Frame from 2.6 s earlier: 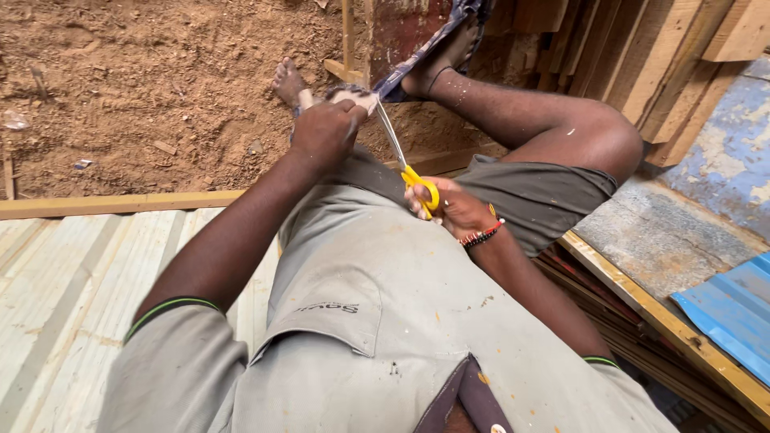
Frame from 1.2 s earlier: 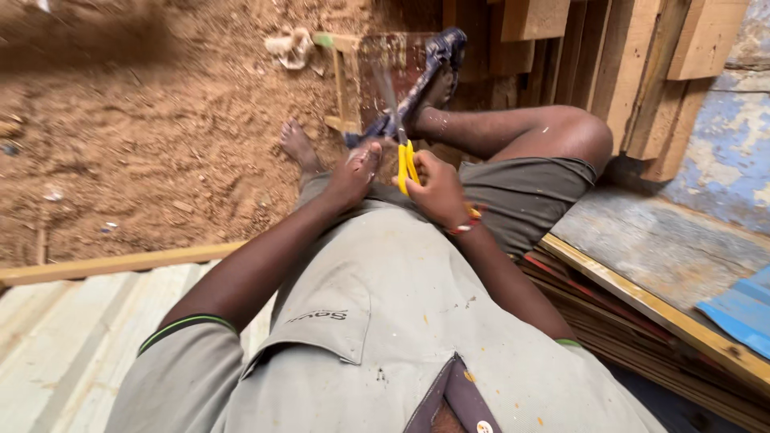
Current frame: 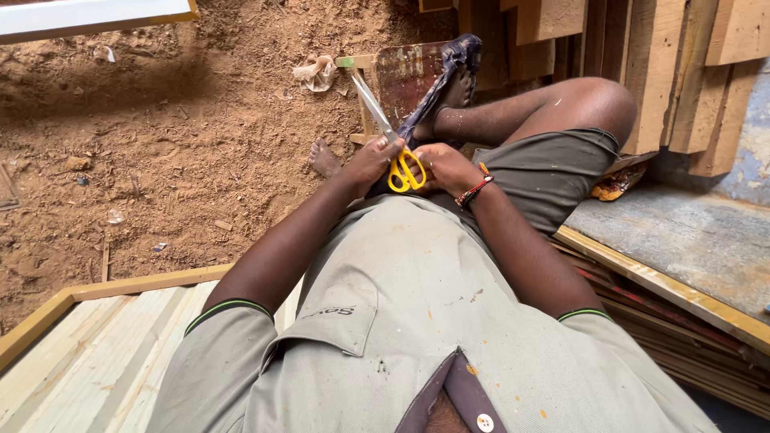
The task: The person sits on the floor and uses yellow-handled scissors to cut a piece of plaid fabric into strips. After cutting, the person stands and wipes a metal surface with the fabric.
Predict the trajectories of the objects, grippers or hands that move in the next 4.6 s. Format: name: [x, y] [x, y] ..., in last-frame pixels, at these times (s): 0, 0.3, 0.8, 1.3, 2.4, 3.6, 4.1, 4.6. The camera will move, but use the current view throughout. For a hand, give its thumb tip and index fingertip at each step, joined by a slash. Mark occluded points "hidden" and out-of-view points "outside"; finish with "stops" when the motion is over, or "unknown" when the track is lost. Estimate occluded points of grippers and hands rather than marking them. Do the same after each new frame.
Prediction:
yellow-handled scissors: [393, 141] [386, 133] [390, 160] [401, 154] [393, 162] [382, 161] [411, 165] [467, 119]
blue plaid cloth: [423, 106] [424, 99] [421, 102] [411, 93] [400, 104] [399, 114] [401, 118] [401, 96]
left hand: [401, 139]/[404, 149] [398, 133]/[402, 139] [388, 138]/[389, 145] [345, 134]/[354, 130] [380, 172]/[376, 159] [378, 188]/[378, 190] [367, 170]/[367, 171] [354, 112]/[361, 118]
right hand: [414, 151]/[408, 161] [408, 160]/[412, 150] [389, 172]/[389, 168] [421, 162]/[403, 179] [400, 167]/[397, 182] [390, 151]/[381, 185] [418, 180]/[420, 185] [464, 157]/[454, 155]

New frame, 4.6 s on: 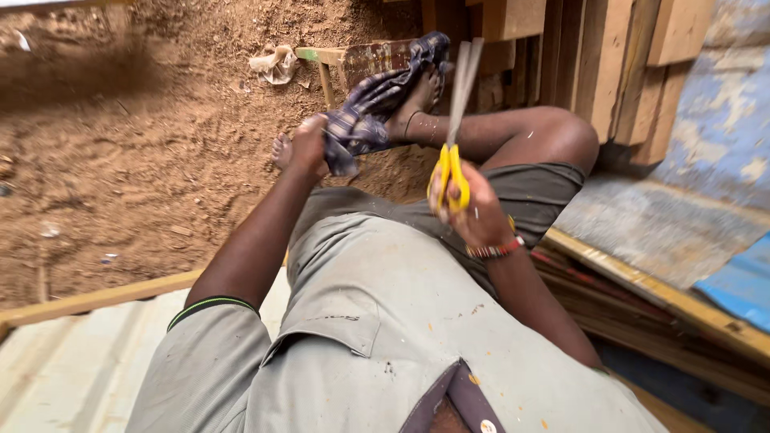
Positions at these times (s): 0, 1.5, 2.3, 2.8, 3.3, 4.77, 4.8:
yellow-handled scissors: [452, 142] [382, 148] [370, 183] [367, 198] [405, 151] outside outside
blue plaid cloth: [375, 102] [388, 142] [399, 189] [397, 189] [411, 155] hidden hidden
left hand: [326, 120]/[334, 125] [363, 160]/[364, 163] [368, 200]/[370, 194] [333, 196]/[341, 194] [352, 114]/[361, 106] unknown
right hand: [452, 181]/[440, 176] [367, 165]/[366, 166] [365, 207]/[369, 202] [360, 222]/[363, 217] [386, 172]/[388, 167] outside outside

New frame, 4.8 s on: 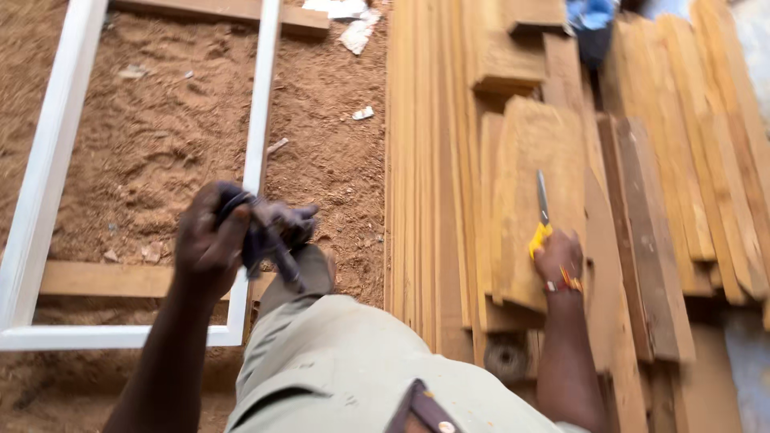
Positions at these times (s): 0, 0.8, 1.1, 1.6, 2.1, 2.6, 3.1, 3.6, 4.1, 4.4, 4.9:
blue plaid cloth: [265, 231] [379, 44] outside outside outside outside outside outside outside stops
left hand: [245, 208]/[249, 207] outside outside outside outside outside outside outside outside outside outside
right hand: [538, 245]/[547, 238] outside outside outside outside outside outside outside outside outside outside

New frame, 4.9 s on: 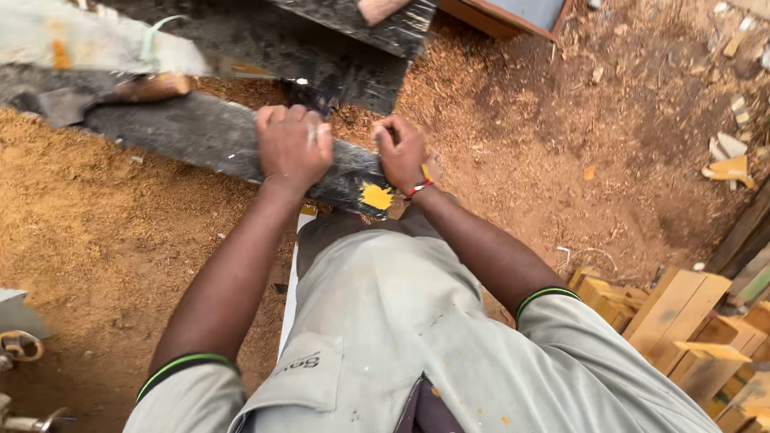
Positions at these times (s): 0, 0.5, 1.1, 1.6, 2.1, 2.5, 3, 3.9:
blue plaid cloth: [315, 96] hidden hidden [353, 125] [490, 140] [532, 200] [513, 222] [213, 129]
left hand: [321, 126]/[310, 127] [351, 106]/[338, 80] [298, 159]/[282, 154] [308, 168]/[297, 165] [341, 111]/[331, 103] [424, 172]/[422, 137] [503, 256]/[506, 233] outside
right hand: [377, 130]/[375, 130] [399, 130]/[398, 133] [315, 128]/[321, 119] [362, 128]/[368, 136] [466, 159]/[476, 172] [558, 189]/[548, 213] [645, 242]/[635, 235] [403, 210]/[410, 197]

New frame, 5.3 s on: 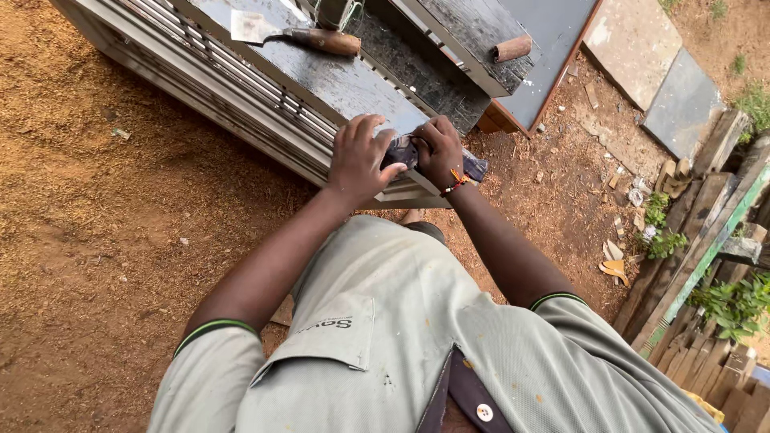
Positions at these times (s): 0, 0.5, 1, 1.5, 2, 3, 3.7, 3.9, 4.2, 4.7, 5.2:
blue plaid cloth: [407, 152] [395, 167] [407, 160] [405, 155] [433, 156] [435, 154] [418, 161] [407, 166] [395, 172] [401, 164] [391, 166]
wooden-handled chisel: [301, 37] [301, 37] [334, 53] [339, 51] [518, 75] [588, 107] [463, 140] [460, 145] [464, 143] [510, 139] [458, 141]
left hand: [392, 166]/[388, 138] [388, 162]/[395, 148] [385, 160]/[393, 151] [386, 159]/[395, 151] [386, 155]/[394, 149] [386, 152]/[393, 148] [390, 155]/[392, 150] [392, 152]/[389, 147] [379, 157]/[376, 156] [376, 162]/[376, 160] [369, 164]/[367, 156]
right hand: [416, 140]/[418, 136] [319, 70]/[308, 26] [395, 86]/[394, 62] [355, 85]/[346, 77] [518, 89]/[524, 68] [600, 95]/[587, 89] [473, 114]/[480, 123] [467, 121]/[473, 131] [469, 120]/[477, 129] [510, 124]/[517, 129] [456, 122]/[468, 129]

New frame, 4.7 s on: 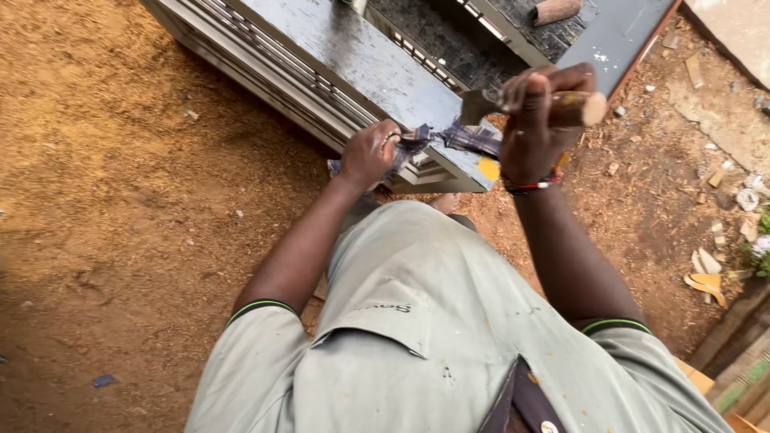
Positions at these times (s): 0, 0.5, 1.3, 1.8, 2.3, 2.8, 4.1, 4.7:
blue plaid cloth: [419, 140] [408, 142] [407, 142] [408, 139] [411, 137] [413, 135] [394, 132] [350, 152]
wooden-handled chisel: [529, 107] [477, 114] [498, 123] [494, 107] [483, 105] [483, 120] [540, 91] [405, 86]
left hand: [392, 137]/[393, 135] [385, 139]/[383, 131] [388, 129]/[387, 125] [388, 127]/[385, 122] [389, 127]/[384, 123] [388, 125]/[385, 121] [380, 118]/[380, 114] [335, 131]/[336, 129]
right hand: [524, 88]/[534, 94] [470, 89]/[485, 97] [482, 103]/[491, 113] [480, 89]/[492, 93] [476, 81]/[488, 88] [468, 94]/[475, 108] [506, 65]/[516, 78] [400, 102]/[405, 68]

